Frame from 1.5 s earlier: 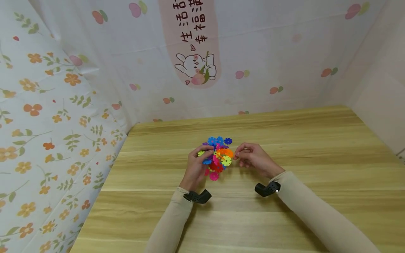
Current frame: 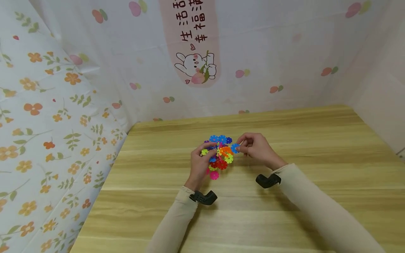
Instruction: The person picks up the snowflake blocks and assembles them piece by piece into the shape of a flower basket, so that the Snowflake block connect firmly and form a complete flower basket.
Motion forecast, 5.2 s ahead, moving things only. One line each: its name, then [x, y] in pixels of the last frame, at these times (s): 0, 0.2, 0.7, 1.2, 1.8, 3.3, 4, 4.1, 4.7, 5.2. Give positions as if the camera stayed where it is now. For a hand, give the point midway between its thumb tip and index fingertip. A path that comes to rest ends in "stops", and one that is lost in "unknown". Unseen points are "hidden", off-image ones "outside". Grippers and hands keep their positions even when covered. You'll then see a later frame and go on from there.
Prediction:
multicolored snowflake block basket: [218, 155] [221, 154] [222, 155] [224, 156] [220, 154] [213, 146] [213, 148] [214, 149] [218, 149] [220, 149]
light blue snowflake block: [235, 148] [235, 145] [237, 146] [236, 150] [232, 146] [222, 136] [224, 138] [224, 139] [229, 140] [230, 139]
pink snowflake block: [214, 175] [214, 175] [214, 175] [214, 175] [214, 175] [219, 180] [230, 173] [231, 167] [232, 148] [231, 148]
left hand: [218, 147] [221, 147] [224, 148] [226, 149] [218, 145] [209, 140] [212, 142] [213, 142] [218, 144] [220, 144]
right hand: [239, 148] [240, 145] [240, 145] [240, 148] [239, 147] [224, 180] [233, 175] [234, 169] [235, 147] [234, 148]

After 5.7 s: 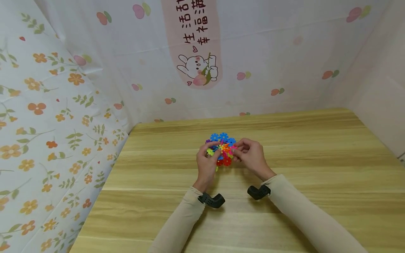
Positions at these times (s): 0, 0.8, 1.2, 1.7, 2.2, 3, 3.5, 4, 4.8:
multicolored snowflake block basket: [221, 150] [224, 151] [224, 155] [216, 154] [210, 154] [214, 154] [216, 154] [221, 154] [222, 155]
light blue snowflake block: [232, 142] [232, 140] [227, 143] [218, 140] [211, 140] [215, 141] [218, 141] [223, 142] [223, 143]
pink snowflake block: [233, 150] [236, 147] [234, 147] [224, 144] [218, 143] [221, 144] [224, 145] [229, 145] [230, 146]
dark blue snowflake block: [229, 142] [229, 142] [229, 142] [229, 142] [229, 142] [239, 153] [239, 154] [233, 152] [234, 151]
left hand: [222, 146] [223, 146] [225, 152] [215, 148] [209, 147] [213, 148] [216, 147] [220, 148] [223, 150]
right hand: [235, 149] [239, 143] [236, 143] [234, 141] [233, 142] [241, 155] [241, 155] [237, 151] [236, 152]

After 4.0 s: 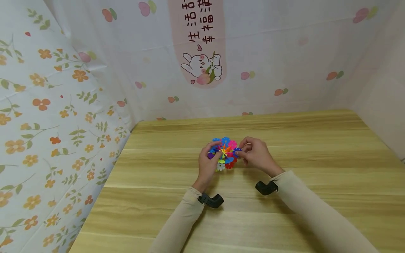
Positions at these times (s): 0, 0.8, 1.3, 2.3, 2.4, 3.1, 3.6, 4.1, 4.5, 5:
multicolored snowflake block basket: [224, 153] [226, 154] [225, 153] [238, 153] [239, 153] [254, 150] [261, 146] stops
pink snowflake block: [232, 145] [233, 145] [233, 147] [246, 146] [248, 146] [263, 142] [269, 138] stops
dark blue snowflake block: [237, 152] [237, 150] [236, 152] [249, 154] [250, 154] [265, 150] [273, 146] stops
left hand: [224, 147] [226, 149] [224, 148] [232, 148] [233, 149] [252, 148] [260, 143] [259, 141] [217, 145] [210, 172]
right hand: [240, 151] [239, 152] [238, 153] [244, 151] [245, 152] [260, 148] [268, 143] [270, 141] [270, 131] [220, 166]

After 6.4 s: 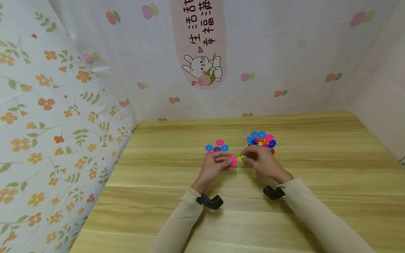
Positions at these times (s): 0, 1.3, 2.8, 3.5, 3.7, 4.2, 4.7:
pink snowflake block: [232, 161] [232, 155] [215, 147] [216, 150] [216, 150] [220, 152] [221, 152]
yellow snowflake block: [241, 159] [239, 155] [222, 146] [224, 150] [223, 151] [228, 153] [228, 153]
yellow snowflake block: hidden hidden [218, 158] [231, 163] [235, 156] [235, 152] [235, 152]
left hand: [234, 158] [235, 156] [218, 147] [219, 149] [219, 150] [224, 152] [225, 152]
right hand: [244, 160] [243, 153] [221, 160] [233, 164] [235, 158] [237, 155] [239, 153]

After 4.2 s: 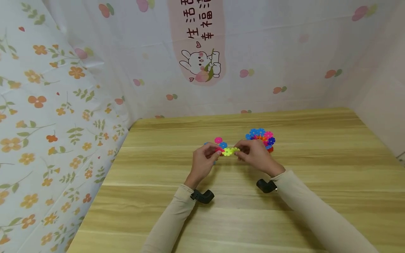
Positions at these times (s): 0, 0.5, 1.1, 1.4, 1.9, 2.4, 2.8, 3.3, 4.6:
pink snowflake block: [220, 150] [220, 150] [213, 155] [205, 152] [203, 149] [203, 147] [203, 148] [205, 150] [206, 156]
yellow snowflake block: [227, 152] [228, 152] [220, 155] [212, 152] [212, 147] [211, 146] [211, 147] [213, 148] [214, 154]
yellow snowflake block: [235, 150] [235, 150] [226, 152] [219, 149] [219, 146] [219, 144] [217, 145] [220, 146] [221, 152]
light blue snowflake block: [212, 162] [212, 162] [212, 162] [212, 162] [211, 161] [216, 161] [226, 158] [229, 150] [227, 156]
right hand: [236, 153] [238, 151] [229, 154] [226, 156] [212, 160] [220, 162] [226, 159] [231, 148] [229, 154]

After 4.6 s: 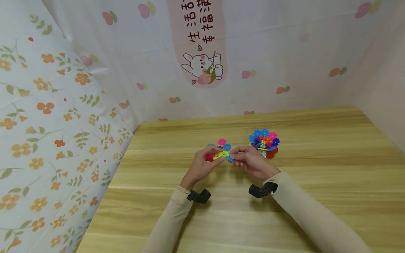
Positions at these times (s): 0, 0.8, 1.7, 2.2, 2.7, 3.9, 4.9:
yellow snowflake block: [217, 156] [208, 156] [211, 154] [209, 156] [208, 159] hidden hidden
yellow snowflake block: [224, 154] [213, 152] [215, 152] [214, 154] [213, 156] [220, 159] [208, 151]
light blue snowflake block: [230, 157] [221, 152] [222, 152] [221, 154] [221, 156] [228, 159] [216, 148]
light blue snowflake block: [227, 147] hidden hidden [232, 153] [229, 156] [235, 156] [222, 147]
left hand: [226, 156] [221, 153] [222, 151] [222, 153] [224, 156] [232, 158] [220, 148]
right hand: [232, 155] [226, 149] [233, 149] [236, 156] [231, 157] [237, 157] [226, 147]

